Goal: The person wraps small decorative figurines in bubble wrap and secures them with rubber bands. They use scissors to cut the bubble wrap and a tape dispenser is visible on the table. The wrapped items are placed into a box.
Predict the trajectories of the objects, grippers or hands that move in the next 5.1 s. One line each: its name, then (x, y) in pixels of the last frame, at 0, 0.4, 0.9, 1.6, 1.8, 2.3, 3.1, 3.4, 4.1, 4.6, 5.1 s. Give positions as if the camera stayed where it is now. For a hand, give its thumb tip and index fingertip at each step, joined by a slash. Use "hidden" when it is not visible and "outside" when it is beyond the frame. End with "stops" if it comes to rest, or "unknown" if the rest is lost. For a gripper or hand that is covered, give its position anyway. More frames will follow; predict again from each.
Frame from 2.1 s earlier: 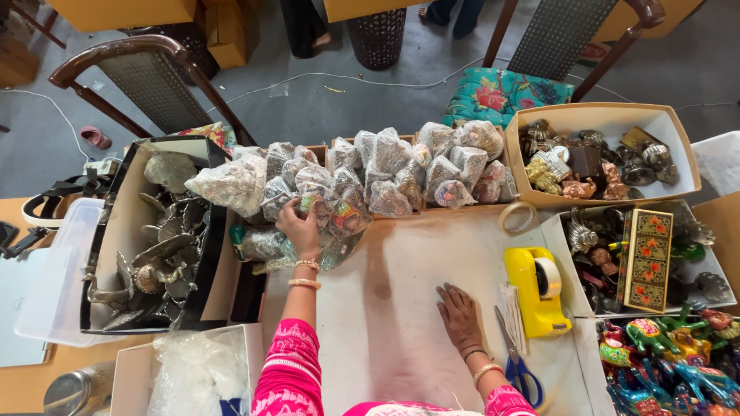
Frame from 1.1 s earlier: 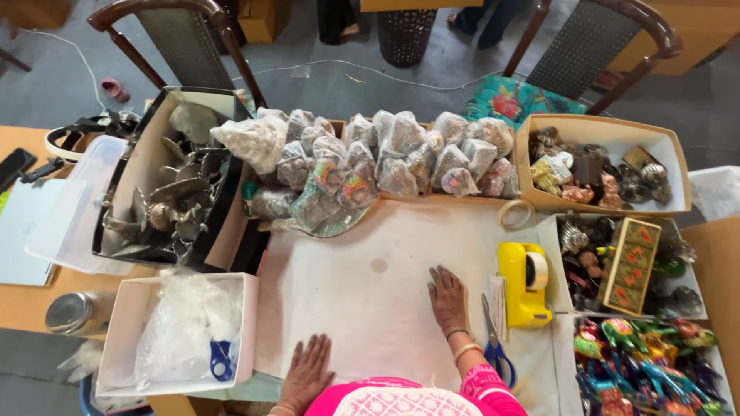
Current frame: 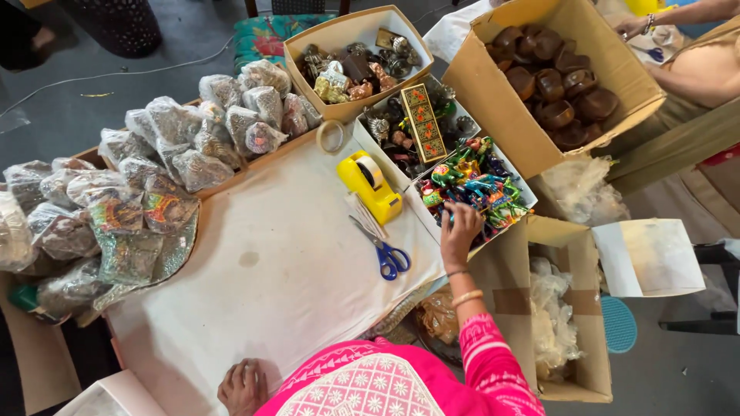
small red painted figurine: hidden hidden hidden hidden hidden hidden (474, 146) (458, 137) (291, 265) (282, 281) (271, 279)
folded white cloth: (364, 216) (364, 216) (364, 216) (364, 216) (364, 216) (364, 216) (364, 216) (364, 216) (349, 212) (328, 230) (270, 282)
left hand: (262, 368)/(251, 356) (261, 368)/(259, 355) (264, 360)/(267, 348) (316, 302)/(305, 267) (316, 302)/(304, 269) (315, 302)/(304, 269) (317, 308)/(304, 276) (318, 309)/(305, 278) (289, 269)/(292, 257) (264, 264)/(285, 254) (247, 273)/(279, 261)
right hand: (442, 212)/(444, 205) (416, 203)/(433, 186) (426, 201)/(435, 189) (518, 223)/(532, 216) (510, 218)/(523, 207) (508, 188)/(521, 181) (473, 149)/(472, 139) (458, 139)/(456, 128) (336, 232)/(331, 221) (328, 232)/(322, 215) (266, 292)/(258, 282)

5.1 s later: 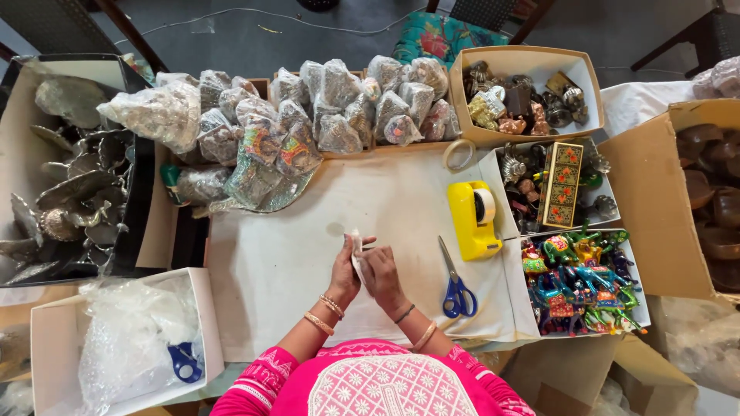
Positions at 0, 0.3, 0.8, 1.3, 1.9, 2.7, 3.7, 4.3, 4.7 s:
small red painted figurine: (357, 251) (360, 257) (350, 251) (357, 255) (369, 243) (360, 225) (367, 222) stops
folded white cloth: (358, 253) (392, 239) (363, 251) (368, 241) (392, 268) (404, 233) (401, 254) stops
small bubble wrap piece: hidden hidden hidden hidden hidden hidden hidden (210, 346) (193, 365)
left hand: (344, 235)/(372, 239) (343, 227)/(374, 227) (328, 226)/(359, 234) (351, 233)/(375, 217) (382, 253)/(374, 228) (375, 245)/(359, 210) (233, 348)/(230, 348) (199, 347)/(199, 350) (170, 352)/(163, 350)
right hand: (359, 262)/(356, 251) (405, 233)/(399, 235) (363, 273)/(359, 266) (369, 262)/(364, 246) (380, 258)/(383, 252) (394, 265)/(400, 244) (401, 252)/(407, 231) (408, 251)/(413, 232) (406, 254)/(409, 236)

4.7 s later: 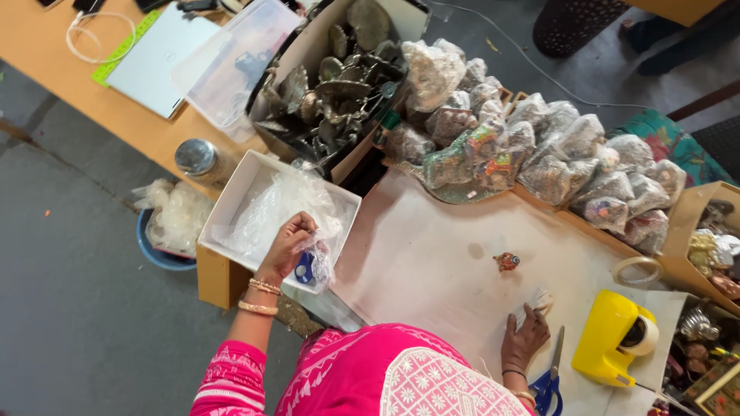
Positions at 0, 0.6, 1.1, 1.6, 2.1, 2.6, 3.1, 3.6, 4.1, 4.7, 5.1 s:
small bubble wrap piece: (317, 257) (464, 269) (489, 276) (481, 273) (471, 280) (470, 268) (468, 273) (463, 275) (479, 311) (473, 289) (481, 289)
left hand: (311, 234)/(309, 230) (456, 236)/(473, 246) (465, 272)/(461, 269) (461, 260)/(457, 263) (463, 264)/(460, 266) (460, 254)/(458, 258) (459, 280)/(466, 261) (454, 273)/(469, 258) (453, 290)/(484, 299) (460, 256)/(478, 257) (452, 296)/(473, 291)
right hand: (511, 316)/(528, 304) (465, 276)/(472, 258) (515, 283)/(511, 289) (497, 288)/(492, 279) (496, 288)/(484, 290) (483, 290)/(478, 280) (481, 288)/(470, 288) (470, 293)/(472, 284) (520, 300)/(498, 280) (488, 294)/(494, 290) (503, 279)/(513, 261)

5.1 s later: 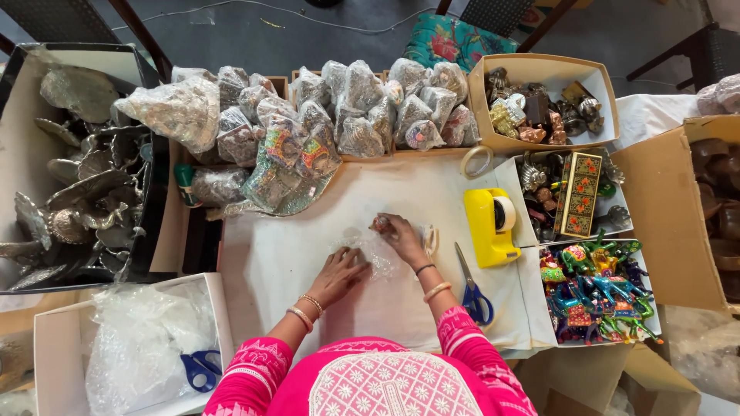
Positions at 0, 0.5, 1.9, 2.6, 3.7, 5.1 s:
small red painted figurine: (380, 225) (410, 219) (365, 242) (376, 243) (376, 245) (366, 246)
small bubble wrap piece: (375, 257) (369, 251) (368, 248) (374, 241) (371, 239) (363, 245)
left hand: (358, 280)/(369, 264) (362, 270)/(374, 249) (341, 240)/(343, 220) (370, 247)/(372, 243) (371, 248)/(368, 242) (363, 255)/(356, 230)
right hand: (385, 233)/(382, 214) (410, 225)/(415, 213) (373, 245)/(377, 235) (374, 248)/(377, 241) (372, 246)/(379, 241) (373, 260)/(371, 250)

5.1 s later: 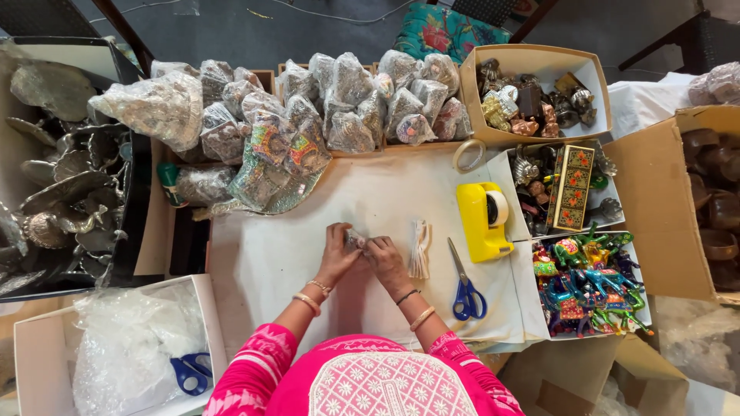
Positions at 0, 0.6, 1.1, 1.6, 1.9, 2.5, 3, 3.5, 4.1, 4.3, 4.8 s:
small red painted figurine: (357, 242) (359, 242) (367, 243) (372, 244) (371, 244) (370, 244) (369, 241) stops
small bubble wrap piece: (356, 240) (357, 243) (367, 243) (378, 246) (372, 246) (372, 245) (369, 241) (366, 241) (358, 245) stops
left hand: (357, 250)/(349, 225) (345, 266)/(351, 256) (361, 244)/(365, 238) (363, 240)/(363, 237) (360, 239)/(363, 237) (362, 239)/(364, 237) (361, 239)/(364, 237) (361, 239)/(361, 236) (330, 242)/(334, 233) (345, 246)/(341, 235) (349, 240)/(351, 238)
right hand: (366, 255)/(364, 245) (366, 253)/(365, 246) (370, 253)/(370, 246) (378, 256)/(390, 237) (383, 247)/(382, 243) (379, 251)/(378, 242) (371, 248)/(371, 237) (371, 245)/(371, 239) (372, 247)/(367, 243) stops

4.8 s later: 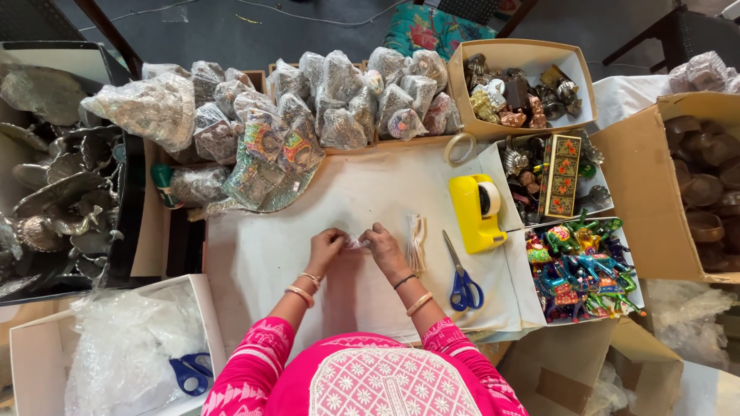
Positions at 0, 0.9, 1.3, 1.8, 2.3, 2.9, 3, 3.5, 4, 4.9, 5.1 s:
left hand: (344, 238)/(346, 237) (351, 246)/(349, 243) (349, 248)/(350, 242) (354, 249)/(353, 243) (357, 250)/(356, 244) (362, 248)/(360, 239) (363, 246)/(360, 239) (365, 248)/(361, 237) (367, 248)/(359, 235) (361, 240)/(358, 239) (361, 243)/(355, 233)
right hand: (366, 246)/(362, 240) (364, 243)/(362, 239) (364, 243)/(360, 237) (363, 244)/(360, 235) (363, 247)/(360, 236) (365, 241)/(362, 228) (365, 241)/(364, 230) (372, 238)/(368, 234) (364, 237)/(365, 225) (367, 242)/(363, 234) (367, 246)/(363, 234)

